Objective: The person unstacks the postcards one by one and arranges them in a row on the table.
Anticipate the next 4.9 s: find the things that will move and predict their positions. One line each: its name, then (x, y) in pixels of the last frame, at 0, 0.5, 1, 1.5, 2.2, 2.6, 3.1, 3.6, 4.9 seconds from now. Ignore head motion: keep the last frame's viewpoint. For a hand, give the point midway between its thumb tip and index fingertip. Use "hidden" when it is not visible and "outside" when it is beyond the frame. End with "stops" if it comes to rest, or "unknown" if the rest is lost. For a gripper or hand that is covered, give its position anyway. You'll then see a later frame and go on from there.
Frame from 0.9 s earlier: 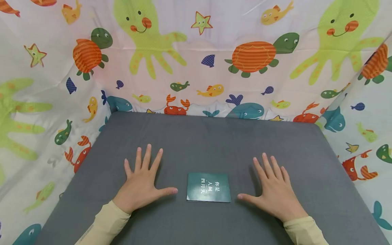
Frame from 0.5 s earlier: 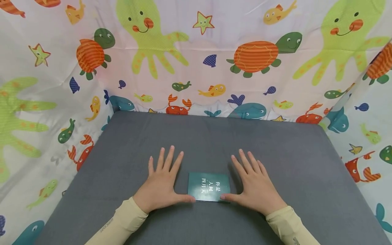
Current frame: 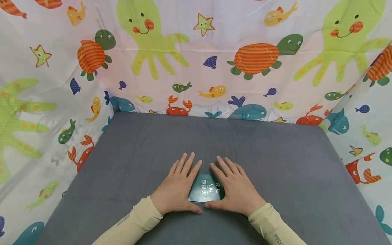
dark green postcard with large white characters: (209, 188) (210, 188) (209, 188) (209, 187) (208, 187) (195, 176) (150, 153) (134, 147) (131, 144)
left hand: (204, 184) (205, 184) (206, 183) (205, 183) (204, 183) (193, 172) (152, 150) (138, 144) (192, 178)
right hand: (209, 182) (212, 187) (214, 187) (214, 187) (215, 187) (203, 176) (162, 153) (148, 147) (199, 175)

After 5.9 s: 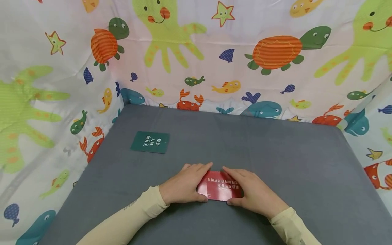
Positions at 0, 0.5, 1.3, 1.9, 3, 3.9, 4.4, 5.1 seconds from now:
red postcard: (219, 186) (209, 171) (184, 146) (184, 143) (200, 145) stops
green postcard with two lines of small text: hidden (219, 188) (219, 188) (219, 188) (219, 188) (222, 185) (222, 161) (221, 149)
left hand: (212, 180) (202, 166) (181, 144) (180, 143) (211, 175) (213, 181) (215, 160) (215, 147)
right hand: (226, 184) (216, 170) (193, 147) (193, 146) (223, 173) (228, 184) (229, 163) (229, 149)

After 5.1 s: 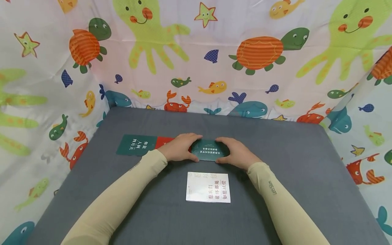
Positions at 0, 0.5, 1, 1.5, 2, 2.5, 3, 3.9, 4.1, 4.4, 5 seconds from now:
white postcard with red text: (208, 187) (208, 187) (208, 187) (208, 187) (207, 187) (207, 186) (206, 185) (215, 176) (228, 162) (242, 152) (244, 152)
left hand: (203, 148) (202, 148) (208, 162) (204, 184) (203, 185) (203, 184) (203, 183) (213, 174) (226, 160) (239, 151) (242, 150)
right hand: (217, 150) (216, 149) (217, 162) (210, 186) (210, 187) (210, 186) (210, 186) (219, 176) (233, 163) (247, 152) (249, 152)

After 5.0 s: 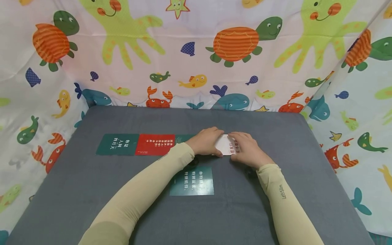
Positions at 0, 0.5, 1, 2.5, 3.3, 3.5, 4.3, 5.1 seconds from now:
green postcard with three lines of text: (192, 181) (192, 181) (192, 181) (191, 181) (190, 182) (190, 182) (210, 168) (264, 143)
left hand: (225, 143) (225, 143) (203, 157) (186, 179) (187, 180) (186, 180) (206, 165) (257, 142)
right hand: (232, 145) (232, 145) (214, 159) (198, 180) (198, 181) (197, 181) (216, 166) (266, 142)

